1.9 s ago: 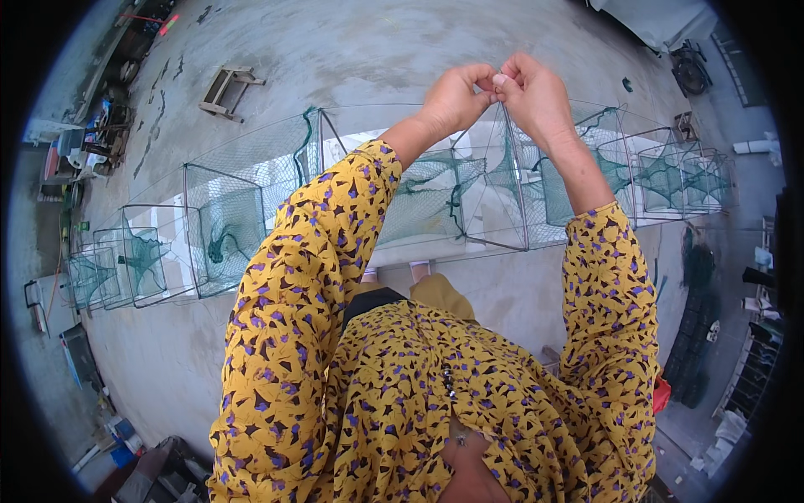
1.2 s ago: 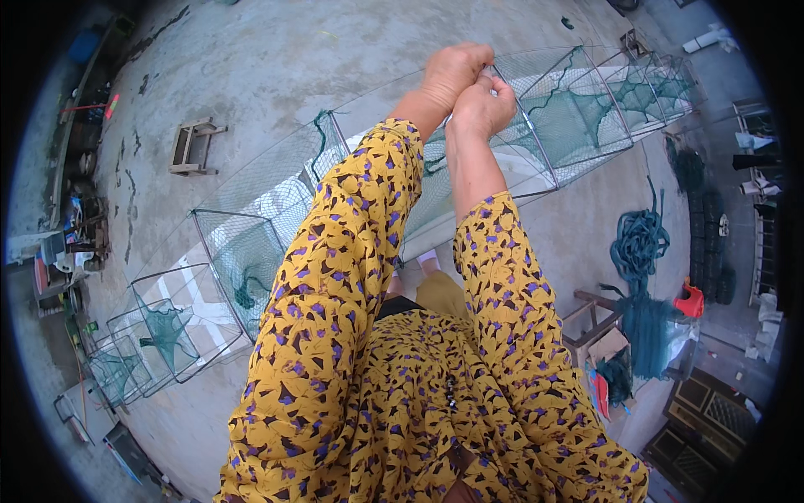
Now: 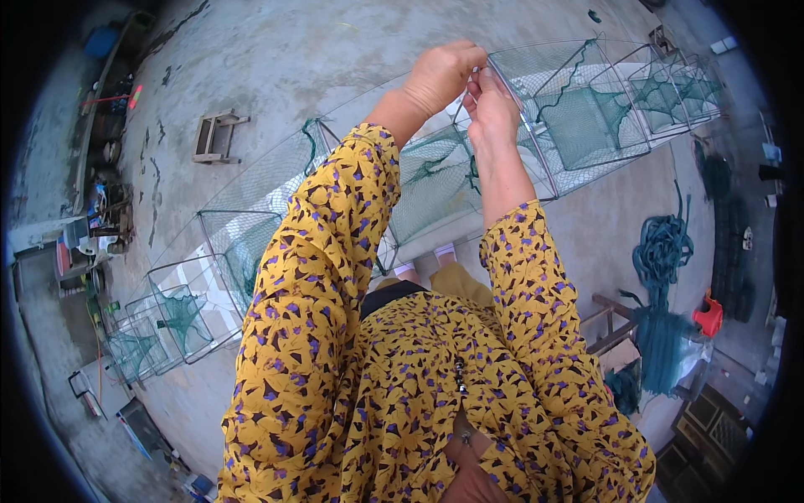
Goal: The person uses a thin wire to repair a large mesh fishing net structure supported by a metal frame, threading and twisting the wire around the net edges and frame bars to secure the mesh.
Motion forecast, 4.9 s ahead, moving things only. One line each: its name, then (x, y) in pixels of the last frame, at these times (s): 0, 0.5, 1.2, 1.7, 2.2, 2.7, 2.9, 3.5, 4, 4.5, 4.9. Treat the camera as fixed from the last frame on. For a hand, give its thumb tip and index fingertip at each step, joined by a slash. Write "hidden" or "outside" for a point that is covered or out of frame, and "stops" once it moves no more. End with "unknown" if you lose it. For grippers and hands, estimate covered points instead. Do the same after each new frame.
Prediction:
thin wire: (477, 70) (486, 76) (486, 86) (484, 84) (465, 78) (457, 83) (472, 73) (465, 57) (460, 78) (467, 75) (475, 73)
left hand: (471, 65)/(478, 61) (478, 74)/(482, 68) (479, 83)/(485, 77) (475, 89)/(474, 74) (459, 69)/(455, 41) (447, 60)/(444, 55) (459, 58)/(454, 55) (462, 70)/(453, 55) (464, 74)/(466, 65) (468, 77)/(468, 74) (473, 79)/(478, 75)
right hand: (485, 67)/(475, 68) (492, 79)/(479, 75) (483, 86)/(469, 83) (481, 80)/(467, 80) (471, 84)/(454, 81) (451, 110)/(464, 95) (480, 77)/(491, 56) (468, 51)/(478, 48) (464, 75)/(470, 75) (468, 78)/(470, 81) (475, 74)/(473, 73)

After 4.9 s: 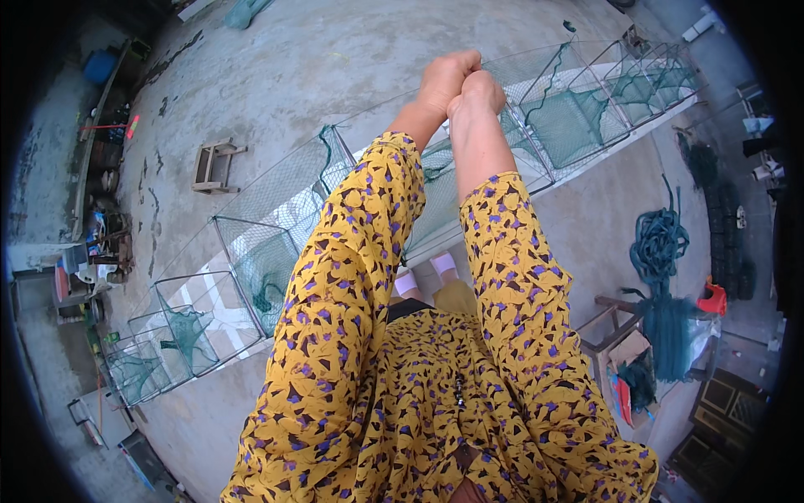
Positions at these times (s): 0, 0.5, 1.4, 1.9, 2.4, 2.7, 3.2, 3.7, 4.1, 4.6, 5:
thin wire: (475, 72) (471, 72) (462, 75) (466, 74) (466, 75) (469, 76) (459, 78) (412, 71) (436, 256) (391, 204) (352, 201)
left hand: (473, 76)/(477, 73) (466, 74)/(467, 71) (458, 71)/(462, 67) (466, 74)/(465, 71) (469, 75)/(469, 73) (470, 74)/(464, 66) (456, 67)/(447, 51) (416, 64)/(405, 55) (481, 313)/(478, 302) (441, 218)/(431, 217) (384, 174)/(357, 184)
right hand: (474, 72)/(473, 72) (465, 64)/(464, 68) (465, 74)/(456, 73) (474, 73)/(461, 72) (474, 76)/(464, 76) (475, 75)/(464, 74) (462, 80)/(456, 80) (429, 84)/(415, 73) (405, 188)/(388, 199) (380, 180)/(377, 183) (376, 178)/(373, 174)

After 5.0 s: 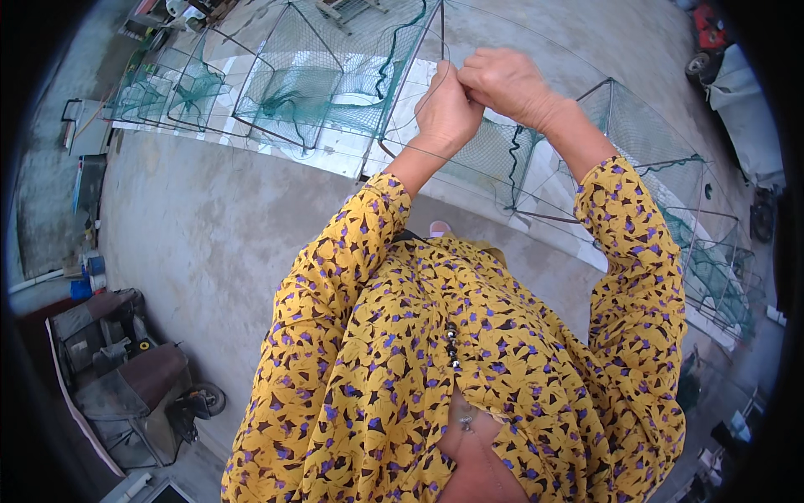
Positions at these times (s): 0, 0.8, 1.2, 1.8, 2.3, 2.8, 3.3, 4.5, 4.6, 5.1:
thin wire: (435, 88) (427, 93) (506, 105) (548, 113) (455, 96) (456, 105) (453, 96) (458, 109) (458, 106) (458, 101)
left hand: (482, 97)/(452, 82) (466, 81)/(457, 79) (466, 81)/(457, 81) (456, 80)/(448, 80) (459, 89)/(451, 91) (469, 91)/(467, 96) (467, 94)/(466, 98) (455, 102)/(454, 98) stops
right hand: (473, 90)/(473, 84) (478, 58)/(459, 30) (555, 109)/(555, 98) (651, 115)/(655, 127) (483, 83)/(485, 83) (479, 96)/(479, 91) (484, 95)/(484, 92) (472, 98)/(467, 86) (472, 99)/(467, 88) (461, 99)/(465, 87)

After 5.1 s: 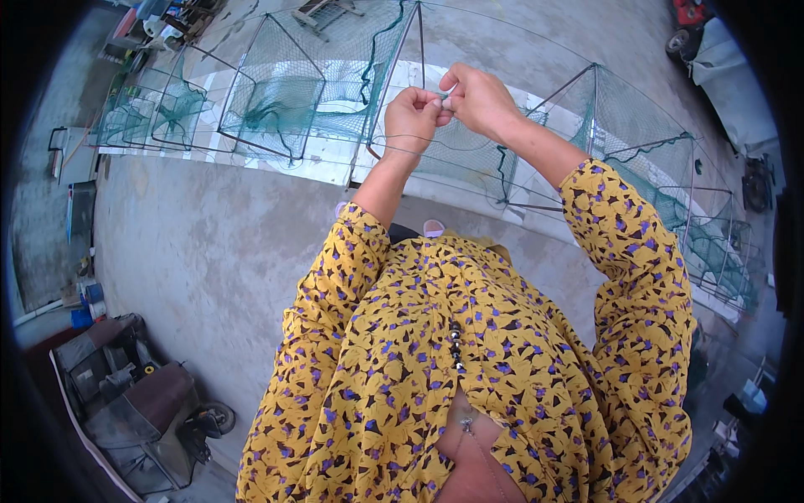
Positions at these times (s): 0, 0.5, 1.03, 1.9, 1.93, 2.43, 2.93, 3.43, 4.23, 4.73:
thin wire: (443, 103) (445, 100) (448, 94) (430, 96) (441, 91) (428, 101) (409, 109) (422, 103) (482, 81) (503, 80)
left hand: (438, 100)/(439, 98) (445, 98)/(444, 99) (436, 90)/(434, 94) (431, 81)/(434, 83) (431, 83)/(433, 84) (419, 86)/(422, 86) (404, 92)/(406, 93) (426, 98)/(428, 98) (434, 89)/(437, 90) (432, 97)/(431, 88)
right hand: (447, 100)/(450, 89) (445, 100)/(452, 90) (452, 96)/(449, 90) (439, 43)/(436, 54) (444, 44)/(440, 56) (452, 116)/(451, 109) (425, 109)/(429, 103) (445, 97)/(445, 86) (523, 75)/(531, 73) (562, 72)/(575, 74)

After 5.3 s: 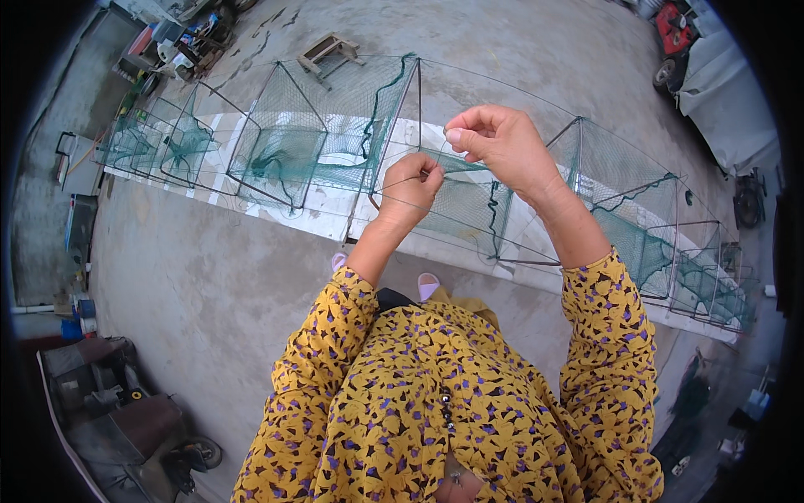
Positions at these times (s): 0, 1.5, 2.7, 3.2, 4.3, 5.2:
thin wire: (440, 153) (444, 152) (436, 150) (438, 152) (368, 106) (506, 103)
left hand: (442, 169)/(435, 172) (438, 151)/(439, 157) (441, 164)/(440, 163) (440, 161)/(440, 163) (450, 171)/(440, 158) (506, 68)/(517, 68)
right hand: (456, 135)/(455, 137) (454, 155)/(460, 157) (447, 150)/(459, 155) (442, 156)/(460, 170) (368, 85)/(375, 95) (499, 118)/(494, 127)

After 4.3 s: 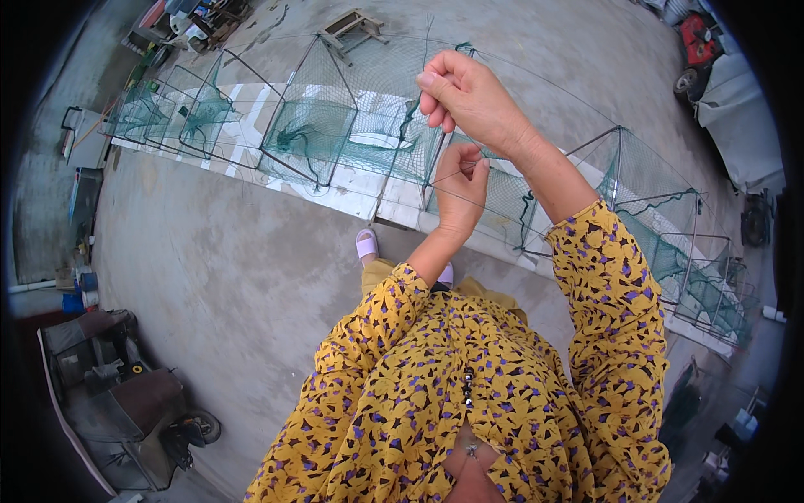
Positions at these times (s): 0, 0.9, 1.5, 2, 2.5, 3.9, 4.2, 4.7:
thin wire: (420, 98) (547, 108) (534, 83) (564, 72) (575, 110) (532, 109) (545, 115) (561, 73)
left hand: (486, 164)/(476, 151) (553, 76)/(562, 77) (530, 62)/(525, 58) (542, 90)/(535, 87) (539, 98)/(544, 94) (531, 101)/(535, 101) (533, 101)/(539, 100) (543, 98)/(541, 96)
right hand: (422, 78)/(426, 88) (538, 120)/(533, 128) (553, 111)/(557, 101) (565, 64)/(561, 71) (602, 101)/(597, 104) (532, 119)/(535, 115) (552, 129)/(549, 130) (574, 54)/(573, 57)

